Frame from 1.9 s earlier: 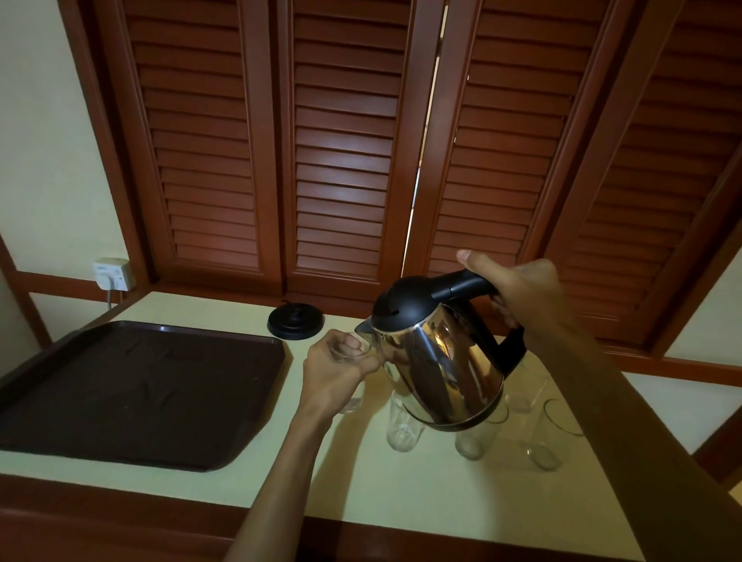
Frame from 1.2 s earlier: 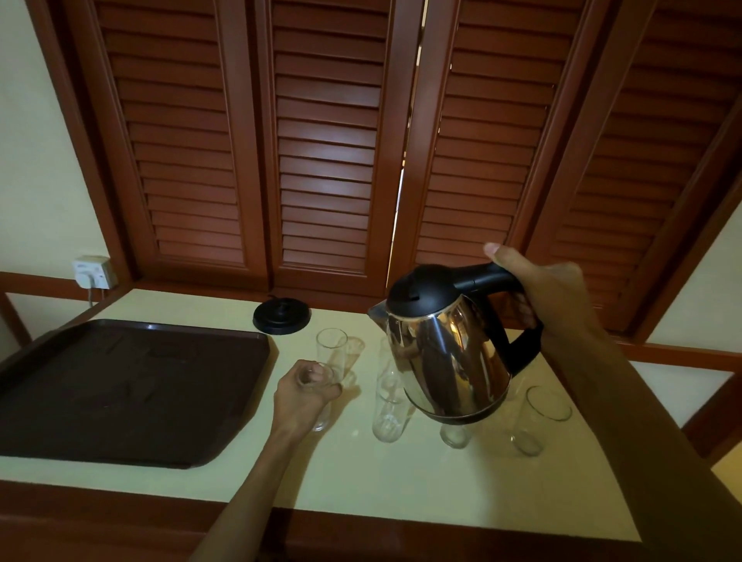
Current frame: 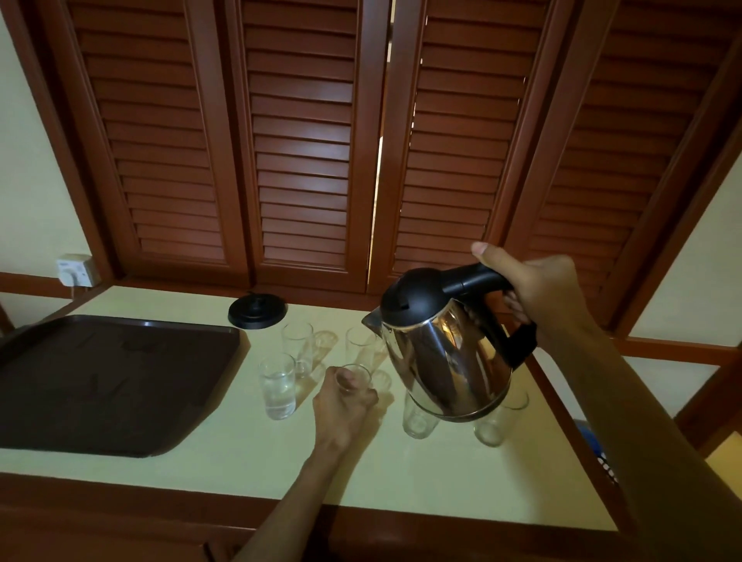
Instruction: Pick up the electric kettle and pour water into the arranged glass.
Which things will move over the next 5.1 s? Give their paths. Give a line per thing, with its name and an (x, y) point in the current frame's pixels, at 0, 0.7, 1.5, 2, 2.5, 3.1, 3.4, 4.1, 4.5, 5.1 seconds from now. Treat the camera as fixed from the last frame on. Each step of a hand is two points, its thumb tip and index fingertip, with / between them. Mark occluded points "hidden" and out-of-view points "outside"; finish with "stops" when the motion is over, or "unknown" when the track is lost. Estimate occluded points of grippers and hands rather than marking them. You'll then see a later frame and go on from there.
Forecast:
steel electric kettle with black handle: (446, 346) (481, 366) (521, 345) (527, 343) (516, 359) (498, 374) (502, 369) (520, 364) (535, 360) (546, 369)
clear drinking glass: (352, 389) (367, 390) (360, 400) (368, 408) (383, 386) (384, 391) (360, 398) (351, 397) stops
clear drinking glass: (421, 415) (421, 415) (421, 415) (421, 415) (421, 415) (421, 415) (421, 415) (421, 415) (421, 415) (424, 397)
left hand: (371, 399)/(354, 388) (387, 410)/(369, 391) (376, 427)/(357, 408) (384, 428)/(370, 411) (400, 406)/(387, 386) (405, 390)/(397, 370) (378, 405)/(373, 384) (374, 407)/(359, 373) (408, 375)/(383, 329) (459, 405)/(424, 382)
right hand: (478, 245)/(499, 289) (459, 264)/(483, 299) (494, 231)/(534, 267) (500, 225)/(550, 261) (498, 244)/(516, 277) (509, 261)/(520, 298) (528, 257)/(534, 294) (557, 258)/(561, 297) (572, 250)/(581, 292) (584, 258)/(595, 298)

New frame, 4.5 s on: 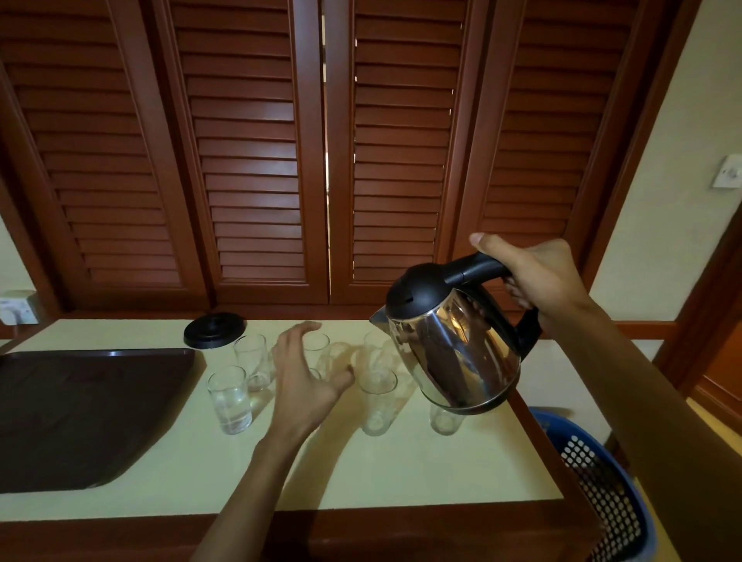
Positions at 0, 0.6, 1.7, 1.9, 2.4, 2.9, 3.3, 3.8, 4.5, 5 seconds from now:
steel electric kettle with black handle: (454, 340) (465, 347) (470, 345) (476, 338) (495, 323) (507, 319) (502, 330) (476, 352) (479, 352) (516, 344)
clear drinking glass: (377, 401) (375, 394) (365, 394) (360, 401) (363, 411) (366, 415) (376, 403) (383, 382) (383, 398) (381, 395)
left hand: (351, 372)/(322, 328) (407, 396)/(374, 379) (387, 411)/(371, 382) (379, 422)/(365, 389) (384, 433)/(370, 403) (389, 438)/(374, 409) (393, 423)/(382, 393) (404, 380)/(393, 355) (404, 401)/(388, 378) (406, 399)/(386, 373)
right hand: (474, 235)/(488, 272) (485, 242)/(499, 277) (435, 245)/(470, 281) (440, 237)/(472, 272) (453, 216)/(493, 251) (465, 208)/(505, 239) (470, 220)/(494, 250) (481, 243)/(502, 278) (520, 252)/(533, 275) (547, 244)/(566, 270)

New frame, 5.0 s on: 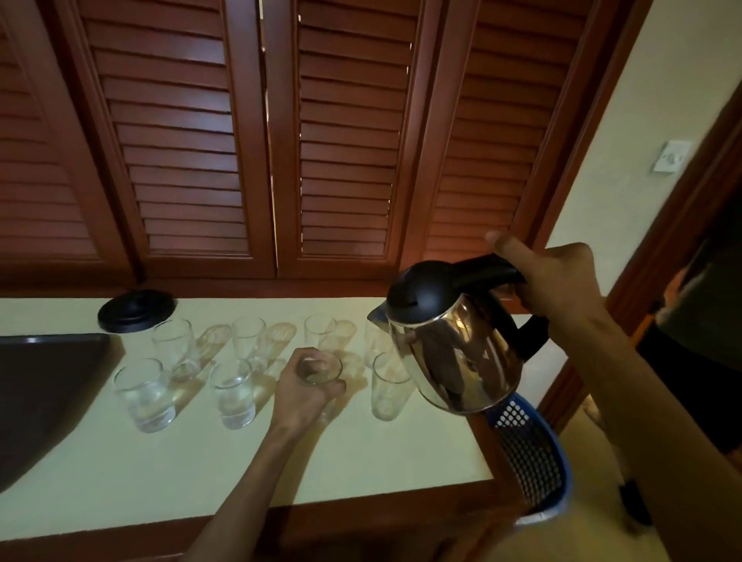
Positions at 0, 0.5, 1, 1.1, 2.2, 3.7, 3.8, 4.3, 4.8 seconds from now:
steel electric kettle with black handle: (454, 338) (498, 332) (513, 342) (516, 341) (536, 323) (507, 344) (501, 352) (483, 351) (487, 330)
left hand: (345, 387)/(325, 360) (429, 388)/(389, 339) (419, 392)/(392, 373) (424, 395)/(397, 373) (421, 411)/(395, 388) (420, 389)/(395, 368) (418, 385)/(394, 364) (424, 380)/(396, 365) (400, 319)/(387, 305)
right hand: (492, 232)/(509, 261) (513, 238)/(525, 269) (513, 254)/(521, 290) (502, 255)/(533, 290) (495, 237)/(528, 261) (491, 258)/(521, 290) (495, 268)/(514, 301) (501, 270)/(507, 304) (511, 259)/(526, 289)

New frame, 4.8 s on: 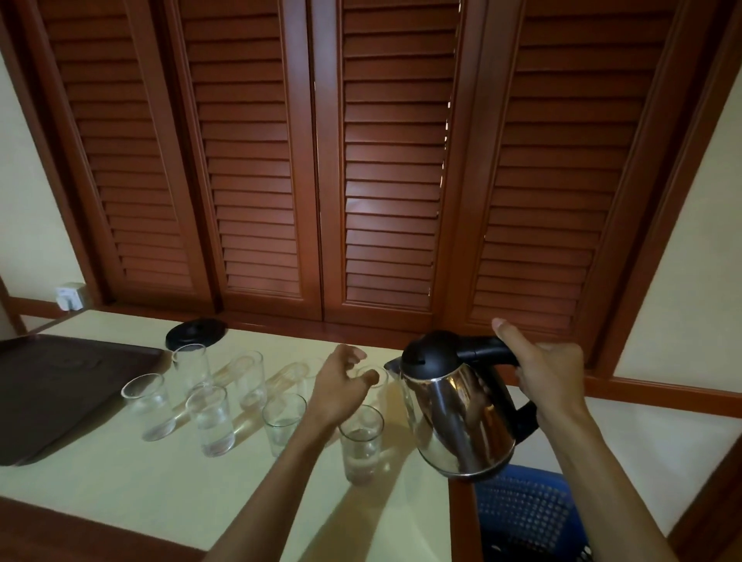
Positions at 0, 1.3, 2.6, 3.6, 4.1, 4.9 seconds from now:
steel electric kettle with black handle: (456, 406) (468, 368) (398, 426) (419, 411) (420, 418) (456, 348)
clear drinking glass: (370, 386) (349, 383) (306, 498) (315, 508) (324, 485) (355, 356)
left hand: (376, 376)/(366, 358) (374, 387)/(377, 366) (324, 534)/(319, 501) (329, 549)/(323, 514) (342, 507)/(339, 474) (378, 347)/(367, 327)
right hand: (496, 321)/(512, 360) (525, 272)/(525, 307) (345, 319)/(418, 350) (347, 312)/(412, 330) (362, 315)/(430, 343) (495, 237)/(511, 287)

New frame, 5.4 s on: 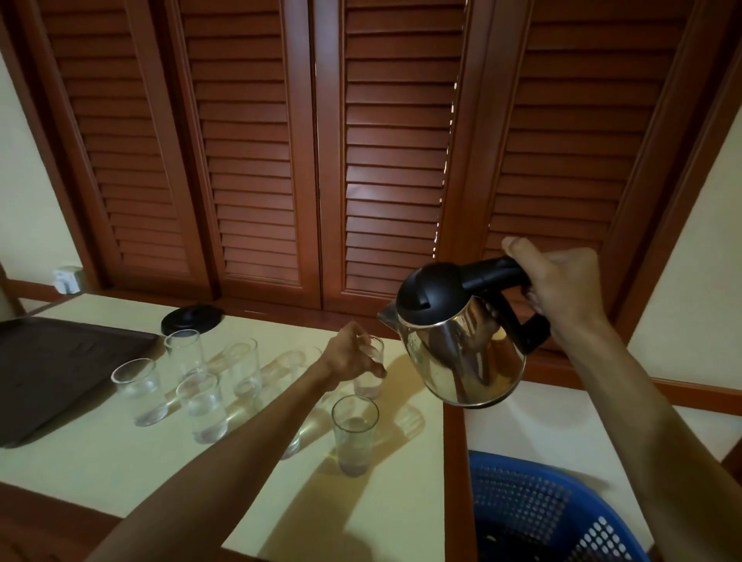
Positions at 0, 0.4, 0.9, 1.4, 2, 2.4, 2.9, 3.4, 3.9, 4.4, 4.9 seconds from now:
steel electric kettle with black handle: (460, 335) (453, 348) (433, 340) (398, 313) (373, 300) (351, 297) (335, 289) (334, 272) (343, 273) (350, 279) (353, 284)
clear drinking glass: (368, 367) (372, 378) (366, 380) stops
clear drinking glass: (307, 363) (307, 363) (307, 363) (310, 370) (304, 327) (300, 338) (305, 343) (303, 351) (306, 354) (310, 358) (312, 358)
left hand: (385, 377)/(370, 340) (387, 399)/(373, 363) (388, 387)/(370, 352) (308, 388)/(320, 357) (313, 308)/(310, 301) (309, 350)/(304, 327) (306, 362)/(306, 342) (304, 367)/(307, 348) (303, 373)/(306, 352) (307, 378)/(306, 357) (308, 372)/(312, 353)
right hand: (506, 235)/(517, 283) (492, 256)/(500, 291) (469, 248)/(475, 286) (439, 234)/(436, 258) (427, 217)/(425, 244) (356, 208)/(376, 247) (299, 218)/(343, 239) (288, 208)/(333, 221) (296, 208)/(341, 224) (301, 211)/(351, 229) (316, 210)/(359, 231)

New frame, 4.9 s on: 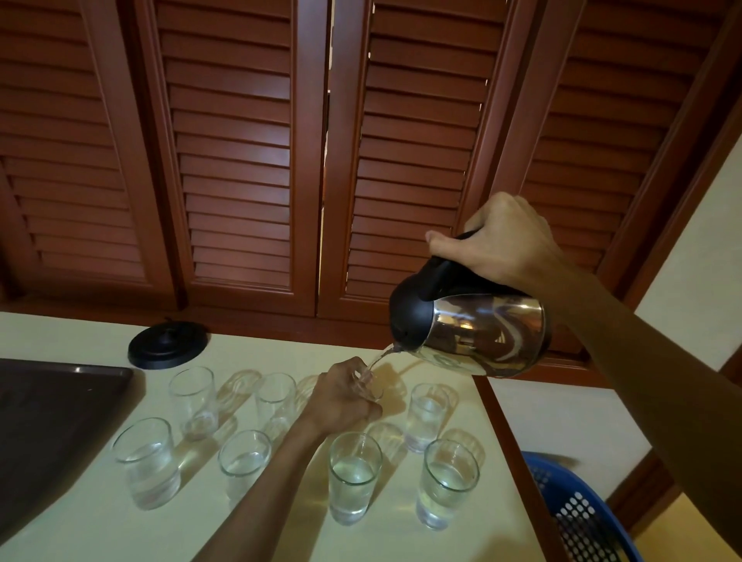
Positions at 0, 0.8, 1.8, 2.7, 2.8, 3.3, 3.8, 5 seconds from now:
steel electric kettle with black handle: (468, 322) (451, 350) (502, 376) (429, 364) (402, 356) (356, 335) (338, 313) (325, 283)
clear drinking glass: (364, 393) (364, 379) (358, 401) (358, 414) stops
clear drinking glass: (276, 402) (276, 402) (276, 402) (276, 402) (278, 403) (251, 358) (271, 366) (283, 377)
left hand: (376, 415)/(373, 390) (388, 391)/(380, 366) (385, 424)/(372, 391) (293, 422)/(296, 380) (289, 433)/(289, 389) (264, 329)/(270, 337) (279, 388)/(279, 359) (292, 398)/(290, 375)
right hand: (422, 231)/(464, 256) (451, 260)/(483, 298) (541, 274)/(565, 323) (504, 261)/(502, 292) (475, 250)/(478, 280) (435, 246)/(436, 280) (349, 215)/(369, 256) (267, 207)/(320, 224)

